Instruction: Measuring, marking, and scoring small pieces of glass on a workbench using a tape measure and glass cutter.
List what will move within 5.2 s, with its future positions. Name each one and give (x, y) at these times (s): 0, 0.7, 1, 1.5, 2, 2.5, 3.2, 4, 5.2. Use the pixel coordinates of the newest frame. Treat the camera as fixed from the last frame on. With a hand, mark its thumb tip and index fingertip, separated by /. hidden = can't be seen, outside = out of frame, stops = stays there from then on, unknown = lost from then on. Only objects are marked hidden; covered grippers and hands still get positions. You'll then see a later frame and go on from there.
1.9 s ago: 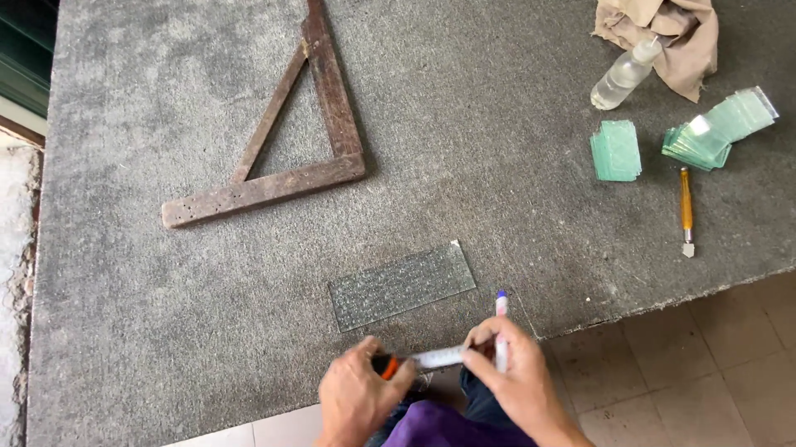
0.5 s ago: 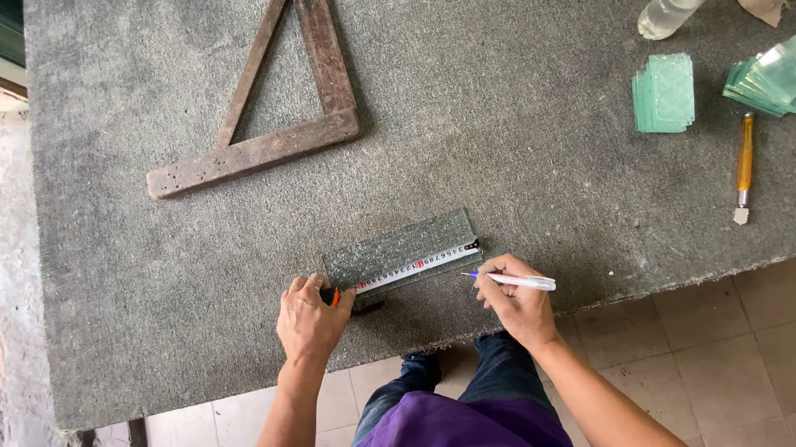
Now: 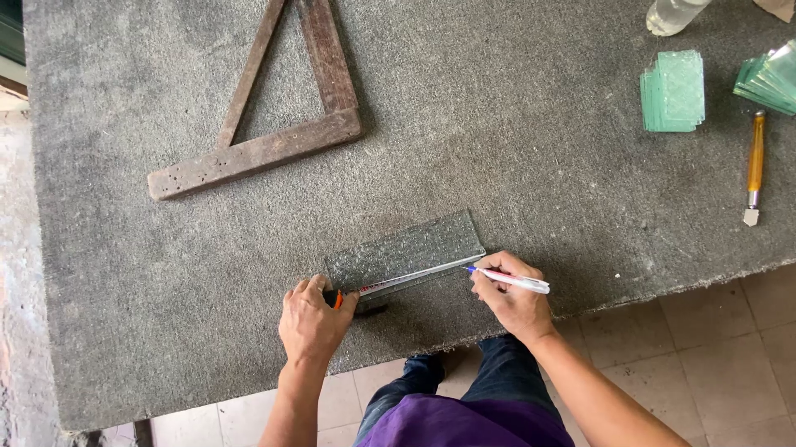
black and orange tape measure: (332, 299) (333, 298) (332, 297) (332, 297) (333, 298) (332, 297) (329, 298) (323, 266) (334, 256)
white and blue pen: (509, 278) (502, 280) (502, 279) (501, 279) (500, 279) (501, 280) (523, 285) (483, 250) (574, 242)
left hand: (355, 298)/(331, 295) (354, 298)/(332, 298) (354, 298)/(332, 298) (354, 298)/(332, 298) (354, 298)/(332, 297) (355, 298)/(331, 299) (351, 295)/(330, 297) (343, 265)/(322, 264) (366, 248)/(341, 268)
right hand: (477, 275)/(477, 268) (473, 276)/(473, 272) (474, 276)/(473, 272) (473, 275)/(472, 272) (471, 275)/(471, 274) (472, 276)/(472, 274) (488, 281)/(488, 277) (455, 244)/(457, 240) (543, 245)/(541, 258)

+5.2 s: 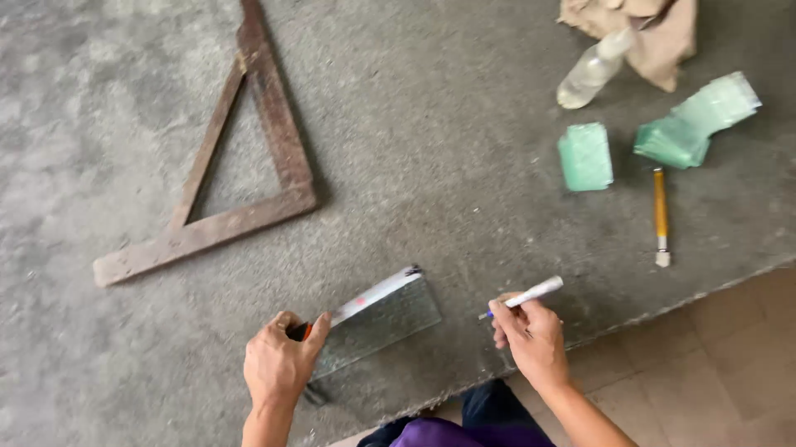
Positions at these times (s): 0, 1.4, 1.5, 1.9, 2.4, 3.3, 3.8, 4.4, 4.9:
black and orange tape measure: (300, 332) (559, 167) stops
white and blue pen: (522, 298) (568, 213) stops
wooden set square: (280, 124) (334, 234) (344, 252) (354, 252) (358, 253) (360, 255) (355, 252) (360, 254) (271, 192)
yellow-handled glass cutter: (660, 216) (540, 361) (493, 358) (444, 347) (461, 349) (446, 322) (423, 310) (459, 361) (434, 298)
left hand: (331, 318)/(308, 340) (355, 374)/(323, 337) (368, 394)/(340, 356) (377, 397)/(359, 356) (378, 388)/(354, 355) (384, 389)/(351, 327) (384, 386)/(349, 327) (384, 388)/(355, 331) (289, 315)/(276, 271)
right hand: (496, 303)/(496, 314) (510, 357)/(517, 355) (465, 363)/(473, 370) (420, 357)/(423, 370) (440, 345)/(431, 364) (428, 318)/(426, 309) (404, 299)/(412, 307) (440, 350)/(446, 357) (418, 317)/(442, 296)

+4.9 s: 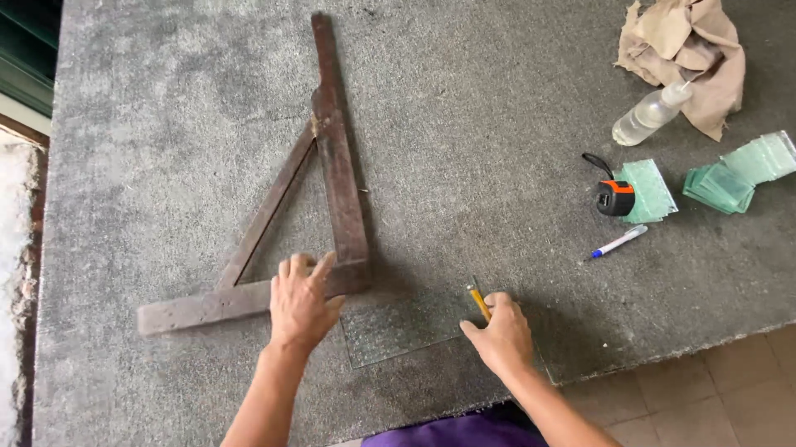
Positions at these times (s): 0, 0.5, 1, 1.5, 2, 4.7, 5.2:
yellow-handled glass cutter: (483, 307) (484, 323) (551, 325) (624, 325) (668, 307) hidden (703, 251)
rectangular textured glass pane: (410, 323) (409, 337) (463, 322) (527, 304) (507, 302) hidden (465, 336)
left hand: (344, 306)/(339, 262) (432, 372)/(410, 305) (442, 310)/(446, 308) (553, 342)/(542, 273) (551, 333)/(514, 277) unknown
right hand: (464, 324)/(488, 307) (453, 335)/(477, 345) (530, 344)/(532, 339) (593, 316)/(604, 329) (660, 282)/(662, 302) unknown

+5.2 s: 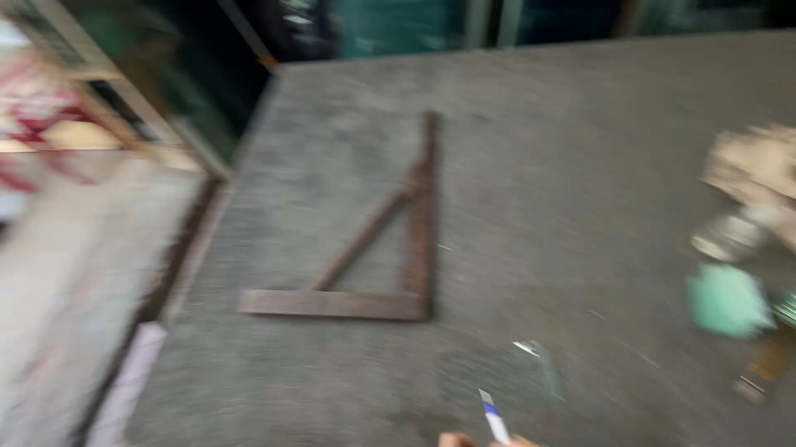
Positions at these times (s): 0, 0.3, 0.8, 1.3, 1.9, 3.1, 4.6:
black and orange tape measure: hidden hidden outside (436, 391) (432, 398) (435, 384) (435, 385)
white and blue pen: hidden hidden (590, 428) (648, 397) (613, 431) outside outside

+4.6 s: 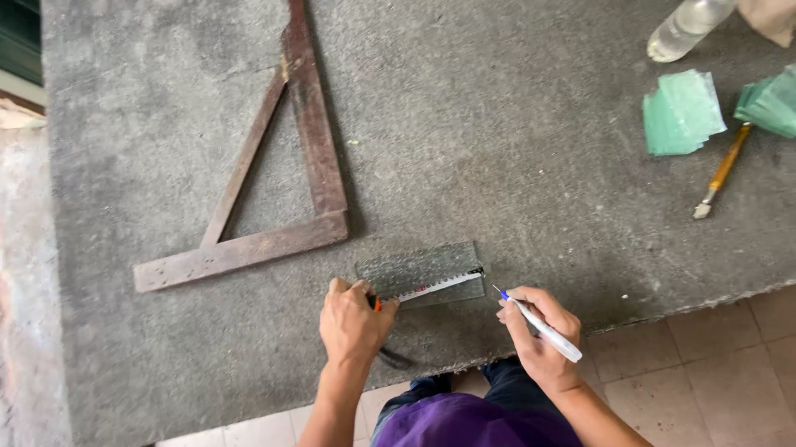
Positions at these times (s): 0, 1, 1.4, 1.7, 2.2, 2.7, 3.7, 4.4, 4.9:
black and orange tape measure: (372, 303) (366, 260) (366, 261) (366, 260) (363, 257) (482, 240) (549, 174) stops
white and blue pen: (540, 324) (481, 288) (479, 286) (477, 286) (537, 310) (618, 229) (620, 162) stops
wooden set square: (316, 139) (316, 139) (316, 139) (316, 139) (316, 139) (316, 139) (313, 138) (409, 203) (406, 205)
yellow-handled glass cutter: (723, 170) (723, 170) (723, 170) (723, 170) (723, 170) (723, 170) (702, 267) (479, 325) (477, 316)
left hand: (395, 299)/(373, 294) (382, 269)/(366, 264) (384, 270)/(368, 265) (383, 270)/(367, 267) (389, 266)/(366, 261) (492, 188)/(460, 212) (314, 258)/(293, 227) (409, 339)/(393, 301) (407, 336)/(391, 300)
right hand: (507, 302)/(507, 297) (461, 272)/(459, 268) (458, 272)/(456, 269) (457, 271)/(456, 270) (513, 288)/(508, 274) (606, 240)/(617, 223) (671, 278)/(670, 269) (453, 324)/(453, 329) (446, 316)/(446, 321)

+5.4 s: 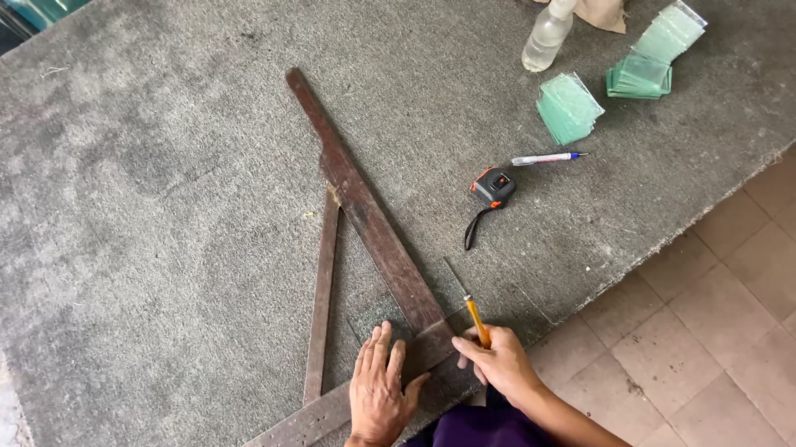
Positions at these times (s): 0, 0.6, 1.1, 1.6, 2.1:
wooden set square: (384, 252) (385, 251) (380, 255) (371, 258) (368, 255)
yellow-handled glass cutter: (480, 330) (479, 329) (519, 312) (480, 307) (441, 301)
left hand: (427, 373)/(402, 344) (428, 375)/(402, 346) (432, 375)/(395, 310) stops
right hand: (454, 339)/(461, 354) (454, 341)/(459, 349) (508, 303)/(493, 313) (473, 310)/(468, 297) (438, 289)/(441, 291)

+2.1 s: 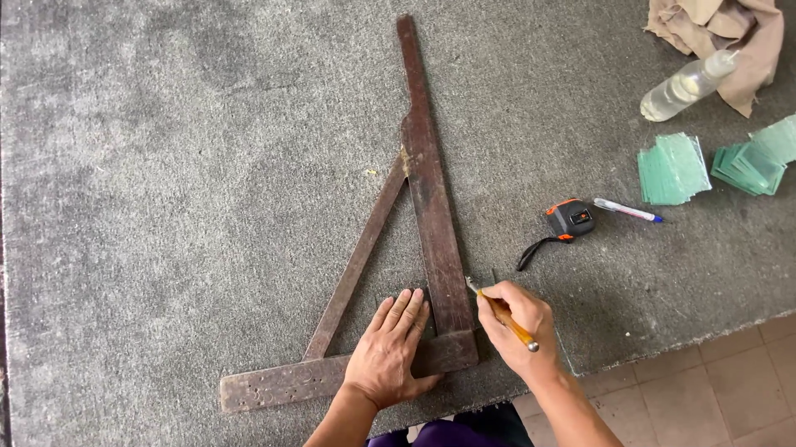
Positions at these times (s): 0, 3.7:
wooden set square: (437, 238) (297, 190)
yellow-handled glass cutter: (504, 315) (595, 254)
right hand: (482, 298)/(486, 301) (603, 255)/(604, 247)

